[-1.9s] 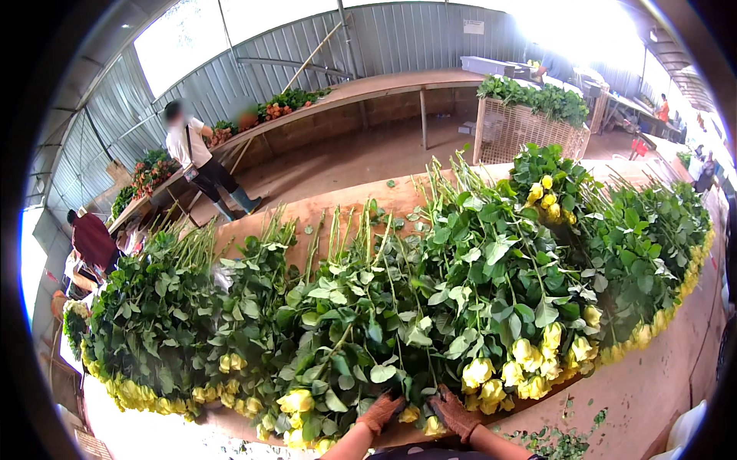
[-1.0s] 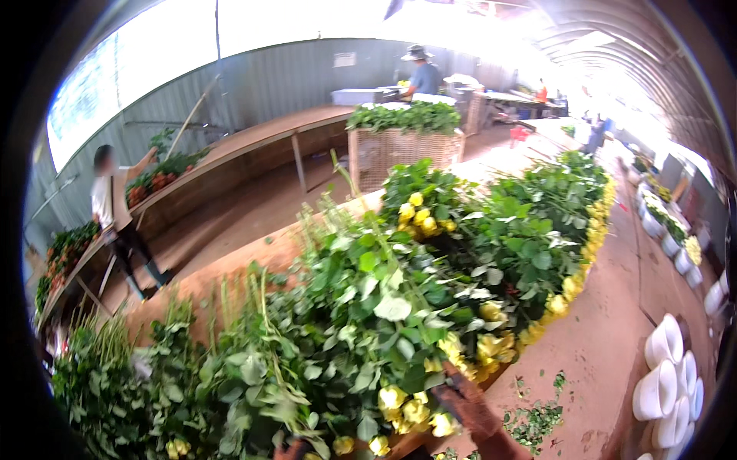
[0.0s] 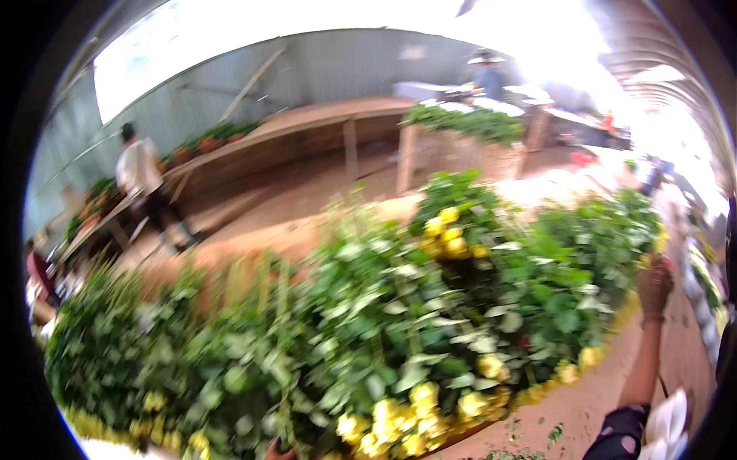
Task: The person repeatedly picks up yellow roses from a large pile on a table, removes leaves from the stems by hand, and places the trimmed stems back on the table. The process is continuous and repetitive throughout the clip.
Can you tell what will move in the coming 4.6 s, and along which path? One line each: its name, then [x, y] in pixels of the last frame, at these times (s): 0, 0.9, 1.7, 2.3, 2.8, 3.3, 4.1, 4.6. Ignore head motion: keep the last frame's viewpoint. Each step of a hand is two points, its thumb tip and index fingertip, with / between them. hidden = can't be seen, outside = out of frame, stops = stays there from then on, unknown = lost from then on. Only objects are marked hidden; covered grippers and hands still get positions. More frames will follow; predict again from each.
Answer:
yellow rose with long leafy stem: hidden [290, 362] [265, 394] [274, 394] [229, 408] [258, 361] [113, 380] hidden
yellow rose with long leafy stem: hidden hidden [254, 386] [228, 397] hidden hidden hidden hidden
left hand: [296, 451]/[291, 440] outside/[269, 448] outside/[273, 437] [224, 446]/[231, 435] [281, 448]/[277, 425] [152, 399]/[134, 390] [186, 428]/[173, 405] [175, 407]/[164, 388]
right hand: [641, 274]/[648, 258] [322, 403]/[326, 395] [298, 446]/[305, 434] [297, 446]/[306, 434] outside/[266, 457] [280, 427]/[287, 406] [131, 406]/[130, 395] [230, 397]/[242, 376]

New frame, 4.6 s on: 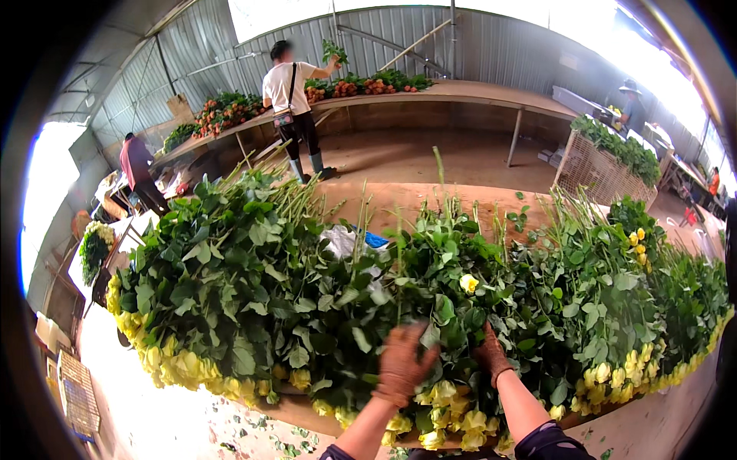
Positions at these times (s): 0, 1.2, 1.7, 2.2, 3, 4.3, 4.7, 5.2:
yellow rose with long leafy stem: [451, 270] [429, 306] [497, 316] hidden hidden hidden hidden hidden
yellow rose with long leafy stem: hidden [527, 322] [528, 341] [682, 275] hidden hidden hidden hidden
small bunch of yellow roses: hidden hidden hidden [516, 297] [561, 339] [560, 356] [658, 327] [724, 288]
left hand: [438, 352]/[422, 328] [440, 352]/[433, 339] [496, 362]/[493, 357] [518, 352]/[509, 341] [523, 369]/[508, 352] [520, 384]/[504, 369] [508, 391]/[496, 375] [489, 415]/[477, 404]
right hand: [469, 344]/[484, 323] [554, 390]/[557, 374] [527, 405]/[534, 390] [685, 307]/[678, 298] [556, 399]/[550, 391] [568, 399]/[558, 396] [670, 404]/[664, 387] unknown

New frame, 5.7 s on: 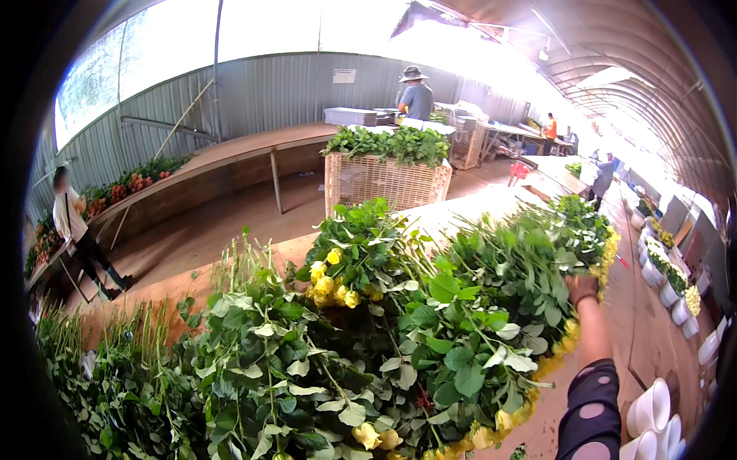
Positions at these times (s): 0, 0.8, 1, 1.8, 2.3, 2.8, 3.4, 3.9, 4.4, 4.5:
small bunch of yellow roses: hidden [151, 443] [170, 457] [156, 441] [160, 434] [146, 417] hidden [87, 426] hidden hidden
right hand: [568, 285]/[574, 281] outside outside outside outside/[175, 458] [161, 456]/[159, 454] unknown

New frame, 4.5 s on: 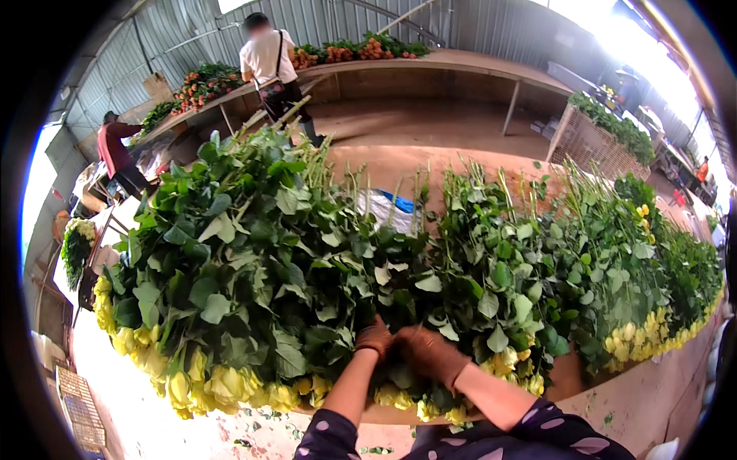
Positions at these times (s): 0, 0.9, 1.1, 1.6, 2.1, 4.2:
large bundle of leafy yellow roses: [484, 282] [502, 288] [496, 290] [490, 290] [492, 297] [498, 293]
left hand: [405, 332]/[371, 315] [344, 323]/[334, 297] [336, 325]/[337, 309] [470, 344]/[460, 335] [429, 342]/[433, 333] [450, 393]/[455, 381]
right hand: [401, 354]/[406, 348] [492, 330]/[504, 306] [505, 325]/[512, 305] [525, 319]/[529, 301] [490, 343]/[507, 307] [500, 321]/[494, 303]

